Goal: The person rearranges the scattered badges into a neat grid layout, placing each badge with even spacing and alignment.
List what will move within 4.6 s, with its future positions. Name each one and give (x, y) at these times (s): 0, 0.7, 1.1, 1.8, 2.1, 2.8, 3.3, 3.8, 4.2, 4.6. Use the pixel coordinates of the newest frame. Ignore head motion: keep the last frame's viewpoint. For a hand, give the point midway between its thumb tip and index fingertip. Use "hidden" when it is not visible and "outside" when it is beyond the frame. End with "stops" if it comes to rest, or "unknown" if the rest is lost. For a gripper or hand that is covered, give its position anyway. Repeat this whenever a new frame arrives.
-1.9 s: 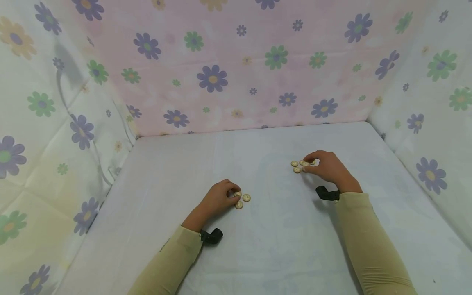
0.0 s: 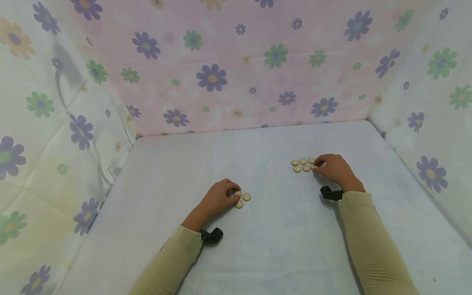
right hand: (309, 168) (309, 168) (309, 168) (307, 166) (303, 166) (293, 168) (283, 171) (274, 176) (270, 179) (266, 183)

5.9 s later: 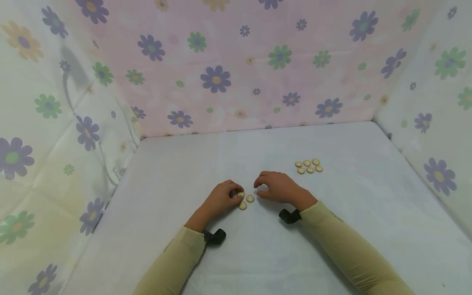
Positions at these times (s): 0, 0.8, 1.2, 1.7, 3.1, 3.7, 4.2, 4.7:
round cream badge: (250, 198) (249, 199) (249, 198) (249, 198) (259, 188) (269, 181) (277, 176) (288, 171)
right hand: (251, 191) (244, 198) (243, 199) (244, 199) (253, 189) (263, 183) (272, 178) (282, 172)

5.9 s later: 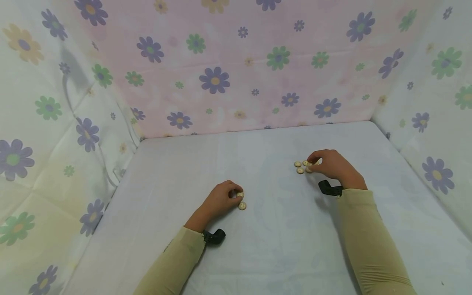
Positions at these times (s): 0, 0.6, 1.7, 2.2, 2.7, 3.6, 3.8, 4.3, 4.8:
round cream badge: (310, 165) (316, 167) (322, 174) (321, 175) (322, 175) hidden hidden hidden hidden
right hand: (303, 166) (310, 168) (315, 175) (315, 176) (315, 176) (310, 173) (307, 171) (298, 173) (287, 175)

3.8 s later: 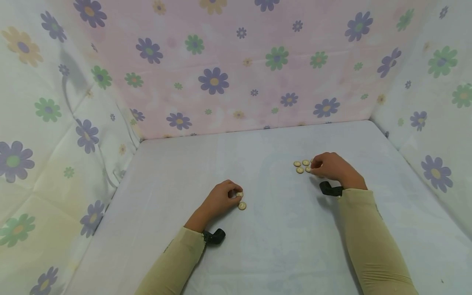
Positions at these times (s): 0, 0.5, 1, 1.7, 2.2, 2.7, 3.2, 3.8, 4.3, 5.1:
round cream badge: (242, 206) (242, 206) (242, 206) (242, 206) (242, 206) (242, 206) (241, 205) (241, 204) (244, 203) (251, 198)
right hand: (306, 171) (297, 173) (287, 175) (267, 184) (253, 189) (243, 197) (237, 205) (237, 205) (239, 204) (246, 199)

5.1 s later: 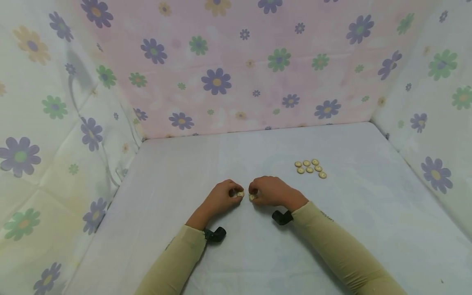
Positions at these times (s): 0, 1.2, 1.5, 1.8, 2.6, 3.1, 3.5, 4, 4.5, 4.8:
round cream badge: (252, 197) (272, 187) (277, 186) (281, 185) (293, 182) (299, 179) (304, 178) (308, 177) (312, 177) (313, 177)
right hand: (247, 198) (267, 189) (272, 187) (276, 186) (288, 182) (294, 180) (299, 179) (304, 178) (307, 178) (308, 178)

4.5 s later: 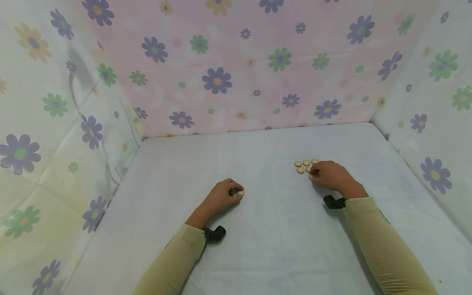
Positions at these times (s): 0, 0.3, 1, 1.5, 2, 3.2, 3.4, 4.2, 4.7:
round cream badge: (240, 193) (241, 193) (240, 194) (241, 191) (248, 185) (272, 180) (274, 180) (288, 178) (295, 179)
left hand: (238, 194) (238, 194) (237, 195) (239, 193) (245, 186) (270, 181) (272, 180) (285, 179) (292, 179)

